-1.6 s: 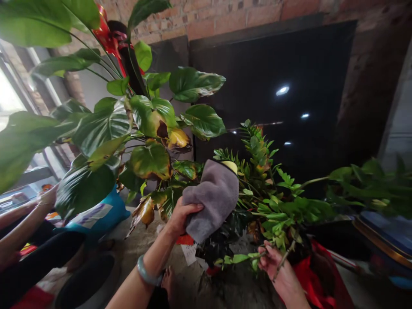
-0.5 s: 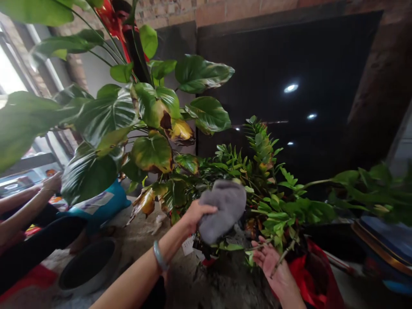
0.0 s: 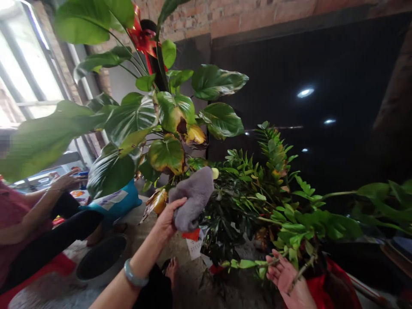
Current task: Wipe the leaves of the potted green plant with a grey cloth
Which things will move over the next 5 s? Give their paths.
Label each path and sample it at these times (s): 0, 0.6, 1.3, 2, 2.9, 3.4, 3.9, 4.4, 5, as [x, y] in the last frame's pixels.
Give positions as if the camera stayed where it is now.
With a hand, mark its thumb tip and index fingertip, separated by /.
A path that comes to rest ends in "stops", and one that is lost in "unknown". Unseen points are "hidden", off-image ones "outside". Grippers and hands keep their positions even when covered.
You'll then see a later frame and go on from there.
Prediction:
grey cloth with yellow backing: [192, 198] [204, 223] [225, 239] [240, 209] [200, 205] [180, 204] [197, 211] [214, 220] [233, 200]
left hand: [188, 204]/[188, 203] [202, 222]/[200, 222] [216, 231]/[221, 221] [227, 212]/[229, 202] unknown
right hand: [275, 255]/[273, 251] [276, 253]/[267, 247] [281, 259]/[275, 253] [269, 252]/[267, 249] [266, 254]/[271, 260] [270, 254]/[270, 253] [272, 254]/[271, 252] [273, 253]/[271, 252] [270, 255]/[270, 255]

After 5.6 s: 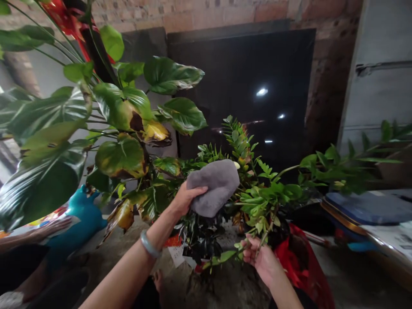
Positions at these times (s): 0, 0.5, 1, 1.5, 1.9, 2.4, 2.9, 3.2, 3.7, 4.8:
grey cloth with yellow backing: [213, 186] [214, 184] [222, 220] [232, 266] [229, 243] [208, 247] [195, 246] [190, 195] [155, 197] [206, 206]
left hand: [208, 194]/[207, 185] [211, 181]/[210, 174] unknown
right hand: [248, 237]/[248, 236] [252, 235]/[251, 238] [275, 223]/[261, 220] unknown

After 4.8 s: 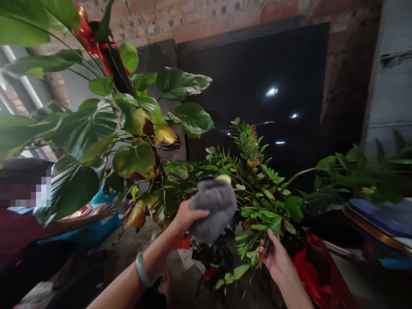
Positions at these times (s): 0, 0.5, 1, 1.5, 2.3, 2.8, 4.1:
grey cloth with yellow backing: [214, 209] [221, 190] [209, 199] [176, 209] [199, 241] [228, 238] [227, 180]
left hand: [207, 216]/[204, 208] [220, 200]/[215, 192] [204, 211]/[201, 202] [171, 214]/[169, 197] [186, 235]/[185, 223] [221, 229]/[217, 216] [225, 183]/[220, 173]

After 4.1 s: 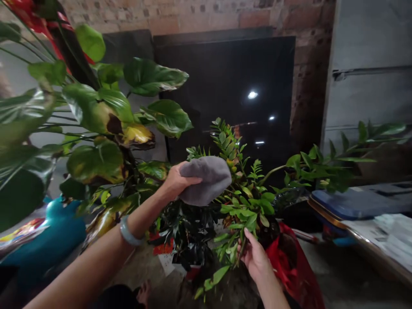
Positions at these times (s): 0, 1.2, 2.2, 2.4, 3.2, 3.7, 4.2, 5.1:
grey cloth with yellow backing: [205, 180] hidden [182, 240] [190, 218] [196, 209] [174, 203] [149, 208] [205, 175]
right hand: [242, 225]/[243, 235] [242, 231]/[245, 237] [239, 233]/[242, 237] stops

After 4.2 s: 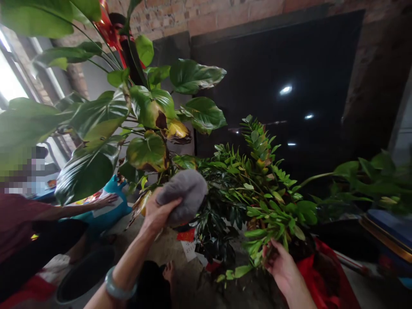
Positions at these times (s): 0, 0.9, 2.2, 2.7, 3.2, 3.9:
grey cloth with yellow backing: [184, 196] [238, 172] [253, 277] [250, 217] [259, 249] [232, 198]
left hand: [181, 202]/[174, 195] [235, 176]/[224, 166] [230, 275]/[240, 264] [244, 214]/[242, 202] [241, 239]/[248, 227] [223, 199]/[218, 187]

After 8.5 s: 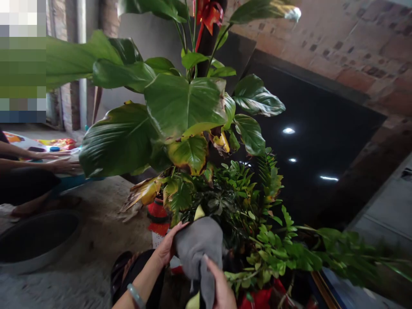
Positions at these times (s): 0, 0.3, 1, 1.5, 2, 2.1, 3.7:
grey cloth with yellow backing: [201, 254] [218, 232] [199, 258] [226, 262] [230, 260] [209, 269] [212, 276]
left hand: [183, 221]/[191, 224] [184, 220]/[192, 225] [185, 223]/[190, 229] [186, 226]/[192, 227] stops
right hand: [206, 252]/[200, 252] [225, 238]/[217, 234] [206, 259]/[203, 260] [231, 253]/[225, 255] [234, 248]/[227, 254] [217, 265]/[207, 268] [221, 262]/[214, 266]

